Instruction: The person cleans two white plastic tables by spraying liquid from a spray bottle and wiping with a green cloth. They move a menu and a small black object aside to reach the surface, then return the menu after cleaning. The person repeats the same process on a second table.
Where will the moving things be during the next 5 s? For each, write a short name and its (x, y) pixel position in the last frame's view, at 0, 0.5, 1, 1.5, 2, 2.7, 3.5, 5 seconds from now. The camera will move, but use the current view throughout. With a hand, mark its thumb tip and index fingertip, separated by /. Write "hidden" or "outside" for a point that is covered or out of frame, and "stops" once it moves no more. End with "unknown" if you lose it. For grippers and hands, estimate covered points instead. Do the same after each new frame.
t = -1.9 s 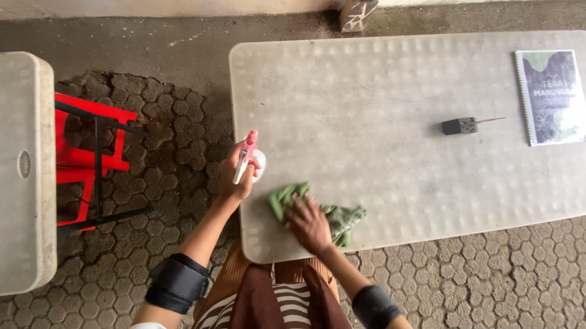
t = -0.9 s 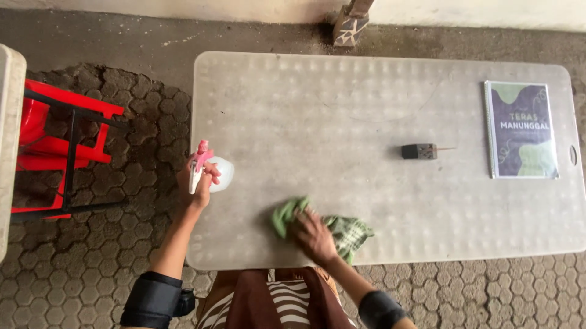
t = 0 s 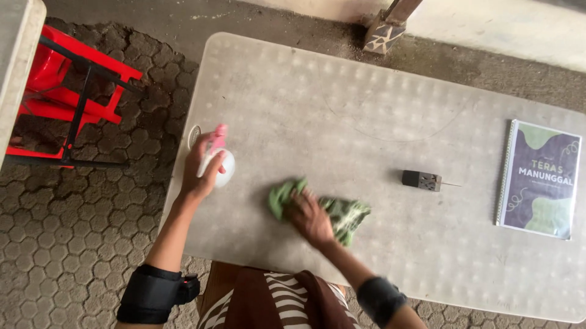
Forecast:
white spray bottle with pink nozzle: (218, 162) (244, 229) (224, 196) (224, 175) (217, 155) (215, 141) (217, 134) (211, 125)
green cloth: (316, 210) (420, 234) (324, 243) (367, 166) (298, 237) (313, 170) (370, 123) (310, 146)
left hand: (218, 153)/(213, 132) (273, 206)/(255, 220) (233, 175)/(234, 185) (215, 174)/(226, 155) (206, 155)/(217, 139) (213, 139)/(215, 126) (211, 130)/(217, 125) (208, 127)/(208, 110)
right hand: (303, 222)/(282, 210) (397, 234)/(404, 219) (308, 248)/(297, 237) (347, 160)/(350, 145) (279, 254)/(267, 245) (289, 176)/(291, 157) (348, 113)/(353, 104) (289, 157)/(285, 147)

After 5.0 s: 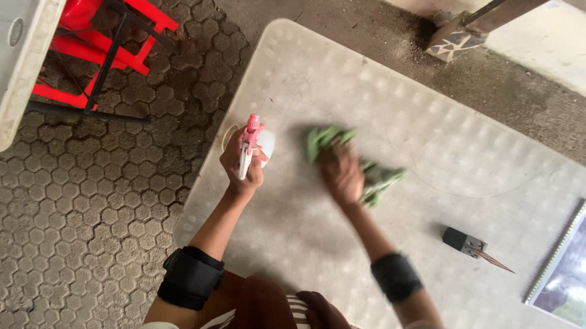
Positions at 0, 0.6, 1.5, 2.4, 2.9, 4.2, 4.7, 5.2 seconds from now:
white spray bottle with pink nozzle: (257, 145) (254, 143) (259, 143) (256, 184) (257, 187) (245, 187) (248, 190) (242, 191)
green cloth: (351, 163) (366, 139) (305, 235) (310, 253) (395, 176) (319, 247) (401, 259) (314, 269)
left hand: (255, 148)/(257, 127) (249, 153)/(253, 127) (256, 144)/(258, 125) (247, 182)/(249, 164) (251, 186)/(252, 168) (243, 184)/(243, 166) (246, 186)/(249, 169) (237, 187)/(243, 167)
right hand: (325, 170)/(323, 158) (341, 144)/(341, 129) (289, 253)/(277, 240) (300, 275)/(283, 266) (367, 167)/(375, 149) (297, 255)/(293, 233) (380, 239)/(399, 227) (293, 276)/(287, 261)

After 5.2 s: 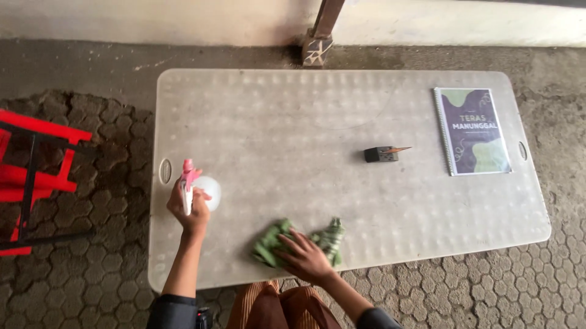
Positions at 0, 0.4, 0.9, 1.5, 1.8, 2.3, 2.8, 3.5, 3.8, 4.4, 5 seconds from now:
white spray bottle with pink nozzle: (200, 189) (201, 191) (206, 202) (263, 214) (291, 217) (294, 211) (293, 196) (288, 174) (289, 174) (283, 173) (314, 193)
green cloth: (298, 245) (379, 220) (307, 251) (414, 203) (355, 217) (423, 204) (360, 205) (377, 195) (345, 206) (384, 184) (392, 230)
left hand: (195, 187)/(192, 169) (197, 189)/(195, 172) (202, 199)/(199, 178) (257, 212)/(250, 197) (289, 212)/(283, 195) (287, 207)/(281, 191) (291, 192)/(285, 176) (287, 177)/(282, 159) (287, 176)/(283, 159) (283, 173)/(279, 160) (312, 194)/(307, 177)
right hand: (284, 263)/(272, 249) (360, 217)/(364, 200) (287, 268)/(277, 254) (409, 209)/(395, 186) (342, 225)/(330, 215) (404, 208)/(401, 194) (346, 215)/(330, 206) (361, 204)/(353, 187) (327, 222)/(313, 208) (369, 196)/(362, 183) (383, 254)/(374, 244)

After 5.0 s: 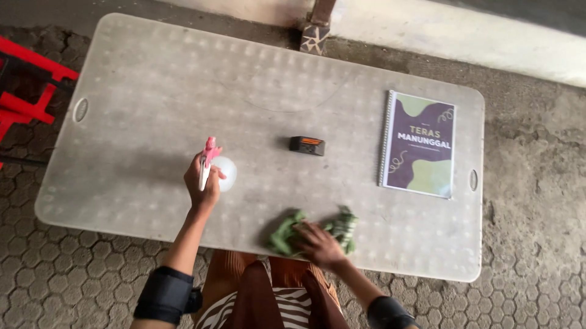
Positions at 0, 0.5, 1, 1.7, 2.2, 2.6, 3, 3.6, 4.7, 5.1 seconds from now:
white spray bottle with pink nozzle: (217, 168) (261, 192) (302, 200) (341, 194) (360, 186) (337, 194) (281, 207) (252, 171) (232, 106) (237, 103)
green cloth: (314, 233) (332, 210) (417, 237) (383, 250) (426, 239) (377, 245) (372, 217) (362, 187) (337, 133) (344, 93)
left hand: (212, 169)/(214, 150) (257, 189)/(256, 174) (300, 198)/(298, 181) (340, 193)/(344, 179) (359, 183)/(364, 171) (335, 193)/(336, 174) (297, 182)/(287, 175) (277, 134)/(259, 158) (231, 106)/(232, 96) (238, 107)/(232, 93)
right hand: (297, 255)/(290, 242) (308, 221)/(300, 205) (394, 241)/(394, 227) (364, 263)/(357, 249) (404, 241)/(403, 225) (352, 255)/(346, 237) (347, 214)/(355, 196) (342, 176)/(350, 162) (317, 148)/(308, 135) (320, 96)/(316, 83)

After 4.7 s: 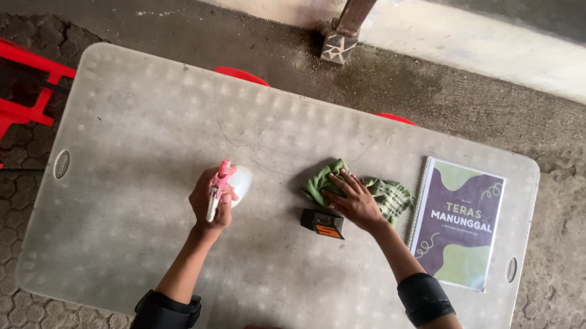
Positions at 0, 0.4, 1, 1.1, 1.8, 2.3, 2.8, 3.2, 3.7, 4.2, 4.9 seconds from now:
green cloth: (355, 191) (369, 142) (337, 182) (354, 185) (333, 172) (339, 154) (329, 155) (336, 155) (393, 146) (372, 206) (391, 189)
right hand: (330, 206)/(322, 189) (341, 141)/(338, 125) (316, 203)/(310, 193) (336, 209)/(328, 196) (308, 192)/(299, 176) (313, 158)/(303, 147) (301, 166)/(292, 158) (307, 168)/(297, 155) (369, 145)/(369, 133) (350, 209)/(356, 190) (371, 186)/(384, 170)

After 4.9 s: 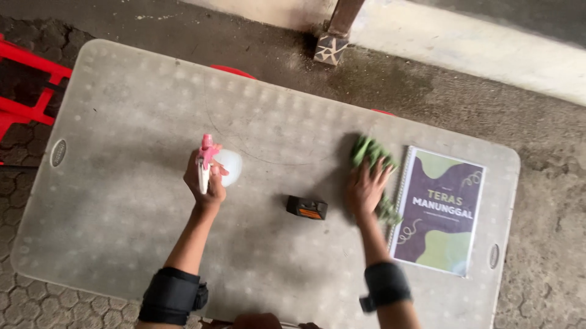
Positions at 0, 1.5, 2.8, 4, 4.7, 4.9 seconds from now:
white spray bottle with pink nozzle: (218, 164) (212, 244) (128, 216) (138, 208) stops
green cloth: (374, 174) (356, 271) (332, 274) (276, 195) (287, 143) (265, 166)
left hand: (214, 166)/(212, 145) (209, 238)/(202, 225) (124, 212)/(123, 197) (133, 210)/(132, 192) (135, 209)/(131, 190) (134, 211)/(134, 195)
right hand: (354, 170)/(367, 155) (332, 265)/(336, 245) (317, 260)/(326, 245) (266, 177)/(277, 162) (269, 125)/(282, 112) (245, 157)/(247, 138)

